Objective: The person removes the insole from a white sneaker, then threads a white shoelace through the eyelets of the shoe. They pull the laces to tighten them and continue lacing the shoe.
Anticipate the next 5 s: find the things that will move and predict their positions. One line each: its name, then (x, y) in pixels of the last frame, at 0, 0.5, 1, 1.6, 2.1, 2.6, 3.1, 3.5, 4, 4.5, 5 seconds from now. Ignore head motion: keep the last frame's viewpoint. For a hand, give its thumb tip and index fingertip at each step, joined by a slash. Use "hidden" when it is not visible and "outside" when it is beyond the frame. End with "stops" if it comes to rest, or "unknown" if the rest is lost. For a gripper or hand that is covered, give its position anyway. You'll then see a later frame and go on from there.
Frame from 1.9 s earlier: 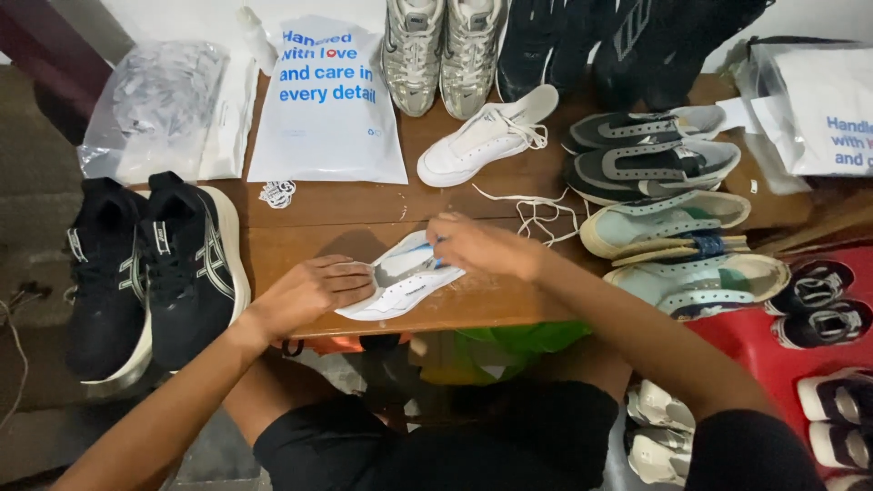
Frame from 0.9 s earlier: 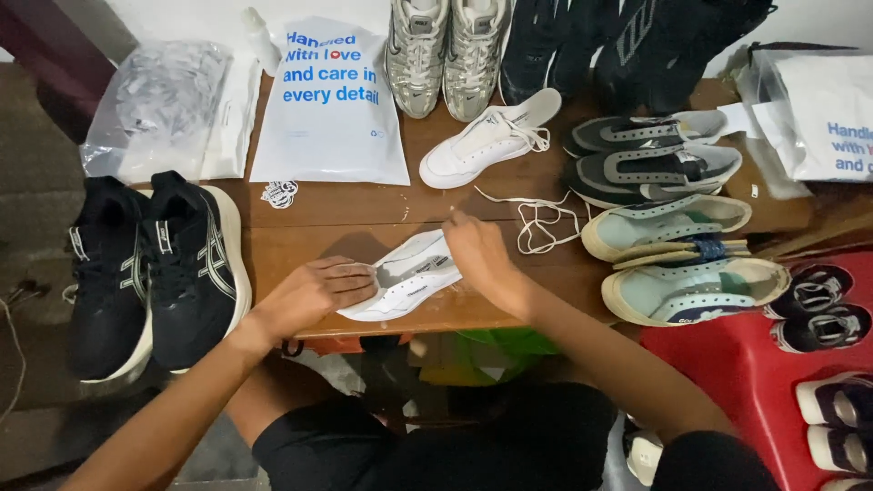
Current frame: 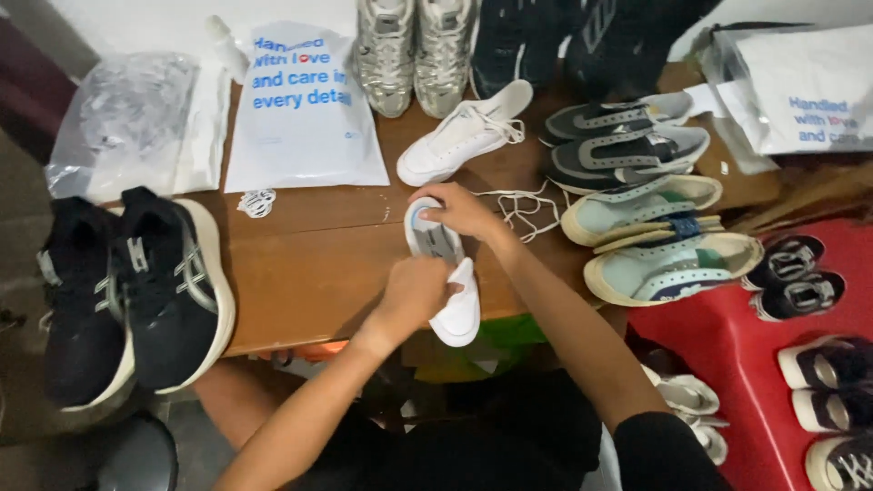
white low-top sneaker: (442, 270) (444, 271) (443, 271) (443, 271) (441, 271) (444, 275) (415, 270) (405, 272) (408, 272) stops
left hand: (453, 287)/(444, 286) (456, 293)/(451, 290) (455, 291)/(453, 287) (454, 294)/(455, 288) (452, 293)/(450, 292) (447, 302)/(446, 306) (356, 292)/(368, 303) (367, 289)/(375, 293) (367, 290)/(373, 295) (381, 287)/(389, 291) (384, 283)/(393, 287)
right hand: (419, 215)/(410, 199) (420, 223)/(409, 195) (409, 220)/(408, 203) (427, 216)/(415, 203) (422, 214)/(416, 202) (438, 213)/(429, 206) (457, 202)/(453, 192) (434, 248)/(415, 247) (437, 256)/(419, 255) (416, 265)/(412, 260) (441, 242)/(425, 240)

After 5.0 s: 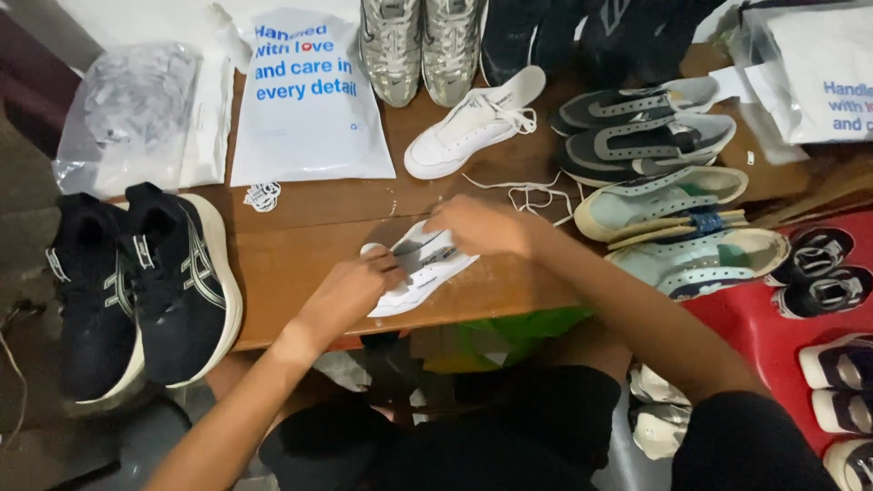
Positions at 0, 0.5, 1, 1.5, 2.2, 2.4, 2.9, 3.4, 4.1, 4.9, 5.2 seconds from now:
left hand: (389, 280)/(398, 284) (386, 280)/(396, 283) (384, 281)/(394, 284) (379, 280)/(392, 288) (411, 293)/(414, 300) (413, 295)/(411, 303) (419, 285)/(413, 290) (408, 253)/(405, 241) (424, 228)/(421, 234) (394, 231)/(397, 203) (404, 226)/(392, 192)
right hand: (448, 238)/(431, 236) (460, 250)/(461, 253) (439, 283)/(425, 270) (454, 269)/(451, 268) (459, 238)/(426, 222) (444, 240)/(426, 218) (458, 275)/(438, 243) (457, 258)/(433, 230) (409, 262)/(416, 211) (438, 219)/(446, 198) (432, 224)/(441, 190)

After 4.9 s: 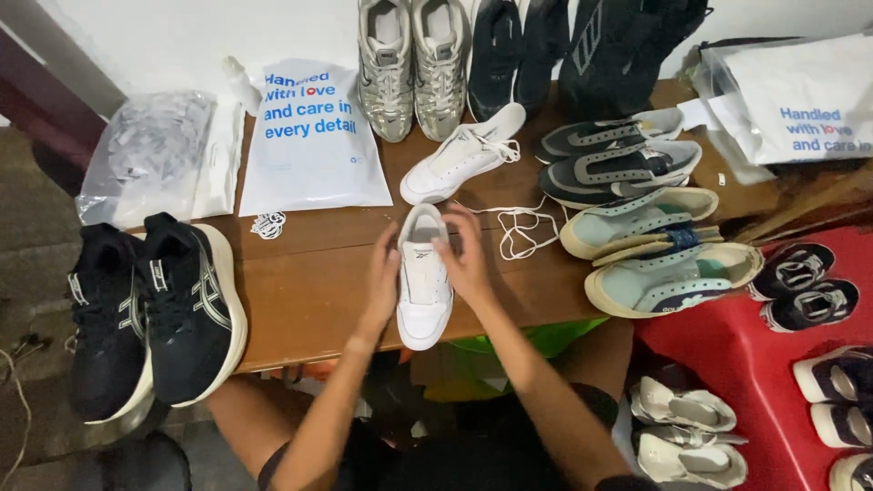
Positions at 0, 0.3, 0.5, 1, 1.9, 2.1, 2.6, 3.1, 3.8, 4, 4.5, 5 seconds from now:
long white shoelace: (524, 229) (524, 229) (524, 229) (536, 227) (499, 232) (497, 235) (471, 219) (433, 157) (425, 166) (423, 164) (459, 236) (442, 212)
left hand: (392, 250)/(395, 226) (401, 243)/(390, 214) (404, 241)/(391, 214) (392, 257)/(386, 233) (476, 182)/(457, 154) (476, 175)/(474, 160) (458, 221)/(467, 227) (356, 180)/(368, 196) (311, 186)/(313, 207) (308, 179)/(311, 200) (415, 209)/(417, 214) (384, 227)/(387, 232)
right hand: (433, 239)/(440, 220) (427, 243)/(435, 214) (425, 246)/(434, 219) (472, 208)/(482, 188) (458, 158)/(458, 145) (466, 159)/(459, 146) (561, 82)/(562, 64) (603, 96)/(599, 98) (697, 108)/(694, 116) (739, 114)/(736, 115) (470, 208)/(463, 209) (476, 220)/(477, 226)

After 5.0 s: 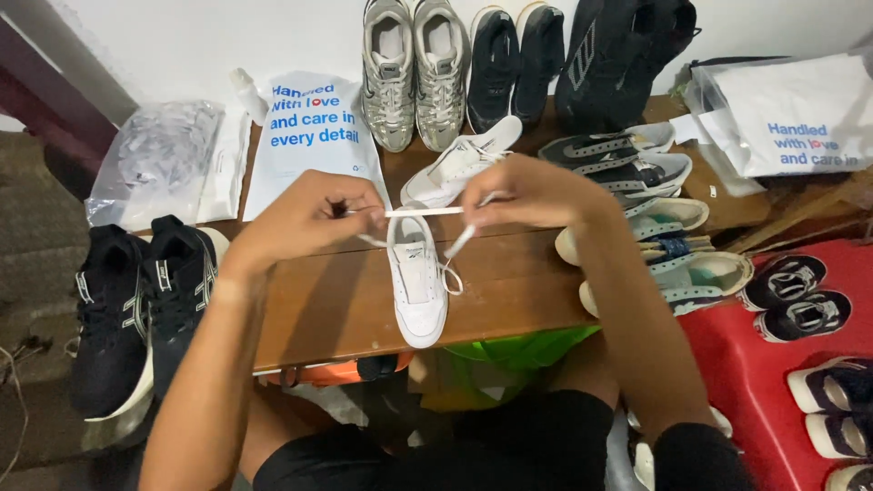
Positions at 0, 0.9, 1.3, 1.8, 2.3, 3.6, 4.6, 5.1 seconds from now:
long white shoelace: (436, 213) (471, 255) (455, 268) (458, 222) (237, 218) (314, 281) stops
left hand: (382, 227)/(384, 232) (323, 228)/(333, 228) (380, 236)/(386, 242) (283, 236)/(298, 237) outside/(11, 172) (436, 306)/(437, 307) (422, 302)/(427, 297) (429, 303)/(430, 298)
right hand: (469, 222)/(470, 228) (534, 202)/(540, 198) (402, 243)/(405, 241) (475, 227)/(472, 230) (230, 155)/(231, 159) (450, 288)/(445, 274) (445, 298)/(445, 292) (439, 305)/(438, 298)

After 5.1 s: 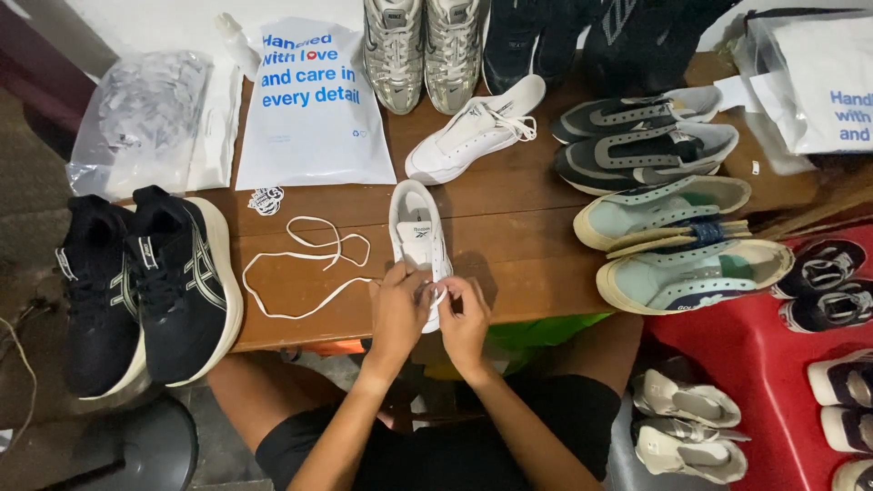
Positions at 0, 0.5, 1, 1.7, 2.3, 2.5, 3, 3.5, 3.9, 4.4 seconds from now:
long white shoelace: (311, 262) (306, 262) (307, 263) (303, 261) (359, 311) (303, 268) (299, 267) (331, 262) (328, 260) (313, 267)
left hand: (432, 287)/(433, 283) (426, 285)/(429, 285) (429, 279)/(427, 268) (428, 275)/(417, 269) (381, 192)/(377, 192) (403, 177)/(401, 182) (359, 229)/(362, 218) (317, 262)/(319, 255) (326, 265)/(320, 262) (412, 300)/(416, 291)
right hand: (444, 289)/(442, 283) (443, 286)/(441, 284) (457, 269)/(426, 263) (429, 264)/(427, 269) (440, 268)/(445, 275) (419, 204)/(417, 184) (443, 201)/(445, 197) (475, 193)/(473, 185) (441, 217)/(434, 210) (448, 274)/(442, 276)

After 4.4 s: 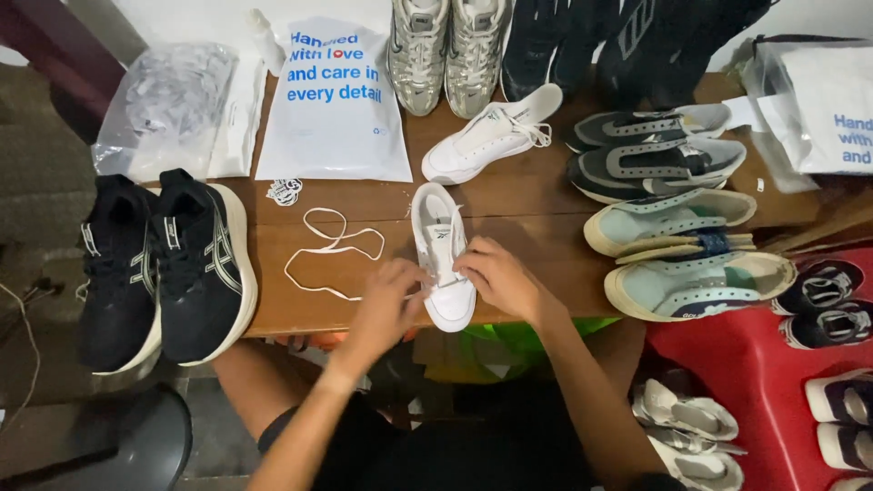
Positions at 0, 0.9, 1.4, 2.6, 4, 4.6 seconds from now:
long white shoelace: (333, 255) (342, 254) (350, 251) (392, 243) (494, 283) (494, 283)
left hand: (427, 293)/(432, 284) (449, 293)/(451, 293) (439, 288)/(442, 286) (442, 282)/(447, 283) (446, 272)/(450, 269) (447, 273)/(452, 267)
right hand: (463, 269)/(457, 271) (461, 289)/(461, 288) (465, 286)/(468, 284) (505, 269)/(505, 276) (474, 265)/(469, 253) (466, 269)/(474, 272)

